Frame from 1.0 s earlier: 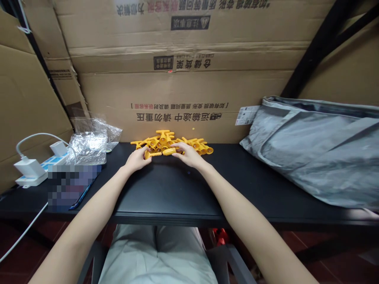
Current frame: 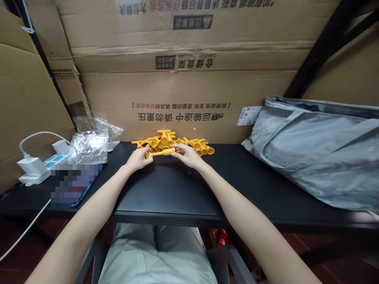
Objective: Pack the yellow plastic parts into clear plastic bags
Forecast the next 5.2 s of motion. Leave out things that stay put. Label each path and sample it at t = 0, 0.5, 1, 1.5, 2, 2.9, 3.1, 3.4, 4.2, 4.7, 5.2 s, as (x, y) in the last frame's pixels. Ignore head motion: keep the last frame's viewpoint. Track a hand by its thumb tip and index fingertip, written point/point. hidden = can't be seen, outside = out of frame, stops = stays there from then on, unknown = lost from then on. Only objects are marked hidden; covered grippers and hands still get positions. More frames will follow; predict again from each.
left hand: (151, 158)/(152, 152) (151, 157)/(153, 152) (151, 156)/(153, 151) (152, 156)/(154, 150) (152, 155)/(153, 150) (153, 152)/(152, 150) stops
right hand: (172, 154)/(168, 147) (172, 150)/(171, 147) (171, 147)/(173, 153) (172, 146)/(177, 152) (171, 150)/(174, 148) (171, 152)/(170, 144) (171, 152)/(169, 144) (170, 151)/(169, 146) (170, 146)/(174, 154) (167, 154)/(169, 147) (169, 146)/(175, 156)

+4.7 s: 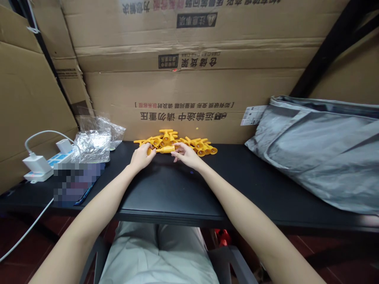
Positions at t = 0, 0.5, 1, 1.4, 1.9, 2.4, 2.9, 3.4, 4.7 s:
yellow T-shaped plastic stem: (156, 151) (155, 151) (156, 151) (157, 151) (157, 151) (158, 151) (161, 152) (158, 129) hidden
yellow plastic cone sleeve: (168, 149) (168, 150) (170, 151) (170, 150) (171, 150) (171, 150) (176, 148) (173, 128) hidden
left hand: (154, 150)/(153, 150) (156, 150)/(154, 149) (157, 150)/(155, 149) (157, 151)/(155, 149) (157, 151)/(155, 149) (158, 151)/(156, 148) (152, 147)/(151, 136) (140, 146)/(139, 143) (140, 153)/(142, 145)
right hand: (170, 153)/(172, 147) (172, 145)/(178, 155) (172, 142)/(178, 155) (173, 142)/(179, 154) (173, 143)/(180, 154) (174, 143)/(179, 155) (179, 142)/(178, 146) (176, 124)/(178, 128) (170, 142)/(168, 132)

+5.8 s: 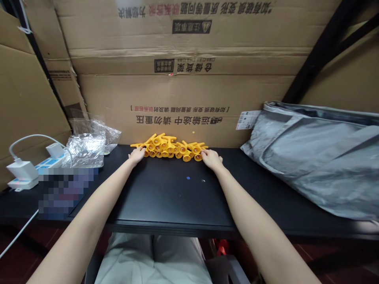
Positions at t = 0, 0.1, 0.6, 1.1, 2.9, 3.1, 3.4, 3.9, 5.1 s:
pile of yellow plastic parts: (172, 148) (173, 148) (186, 150) (196, 150) stops
clear plastic bag with blue header: hidden hidden hidden hidden (87, 147) (93, 144) (103, 138) (139, 155) (132, 158)
right hand: (203, 152)/(199, 152) (206, 152)/(201, 152) (218, 152)/(213, 153) (225, 154)/(221, 153) (178, 154)/(172, 149) (180, 154)/(173, 148) (180, 153)/(175, 147) (181, 152)/(179, 145) (173, 168)/(171, 160)

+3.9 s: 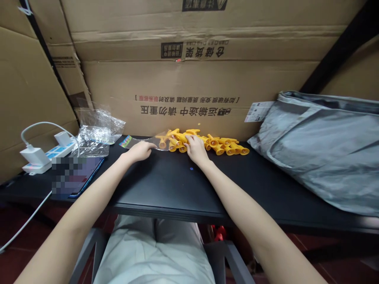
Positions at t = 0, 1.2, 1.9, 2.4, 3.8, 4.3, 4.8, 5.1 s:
clear plastic bag with blue header: (144, 145) (137, 148) (139, 151) (148, 151) (164, 156) (163, 158) (157, 159) (155, 159)
yellow T-handled plastic part: hidden (168, 155) (163, 154) (155, 155) (151, 157) (147, 160) (144, 163) (142, 163)
left hand: (148, 150)/(157, 150) (151, 161)/(146, 158) (155, 157)/(153, 159) (129, 145)/(126, 141) (141, 152)/(145, 148) (145, 152)/(146, 147) (140, 147)/(136, 136) (146, 147)/(144, 144)
right hand: (186, 143)/(184, 137) (177, 158)/(175, 151) (168, 160)/(168, 151) (164, 163)/(167, 154) (161, 165)/(162, 158) (157, 169)/(156, 160) (156, 164)/(153, 161) (152, 162)/(150, 161)

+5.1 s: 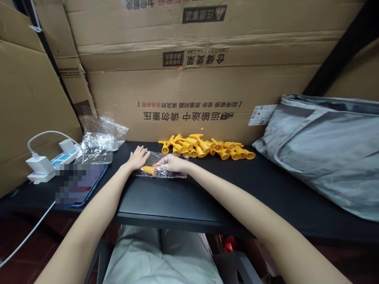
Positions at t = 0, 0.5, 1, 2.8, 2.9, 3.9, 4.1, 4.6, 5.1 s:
yellow T-handled plastic part: (166, 147) (165, 145) (164, 143) (152, 158) (151, 157) stops
right hand: (157, 168)/(154, 168) (166, 140)/(164, 141) (162, 148)/(161, 146) (162, 163)/(160, 156) (160, 161)/(157, 155) (155, 164)/(155, 152) (156, 163)/(156, 151) (155, 170)/(153, 170) (153, 173)/(149, 172)

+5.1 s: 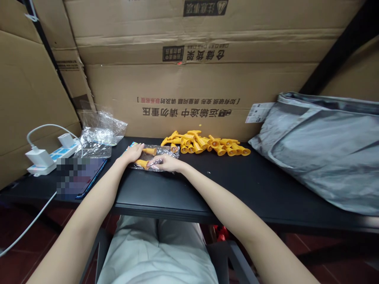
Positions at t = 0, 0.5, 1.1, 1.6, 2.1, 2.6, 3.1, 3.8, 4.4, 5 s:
yellow T-handled plastic part: hidden hidden (174, 137) (172, 139) (186, 126) (172, 155) (166, 155) (165, 155) (162, 154) (154, 153)
right hand: (151, 168)/(148, 166) (152, 168)/(148, 166) (176, 140)/(172, 139) (174, 140)/(172, 138) (181, 128)/(187, 125) (176, 159)/(173, 156) (166, 156)/(168, 157) (165, 155)/(168, 159) (166, 157)/(163, 155) (168, 159)/(166, 157)

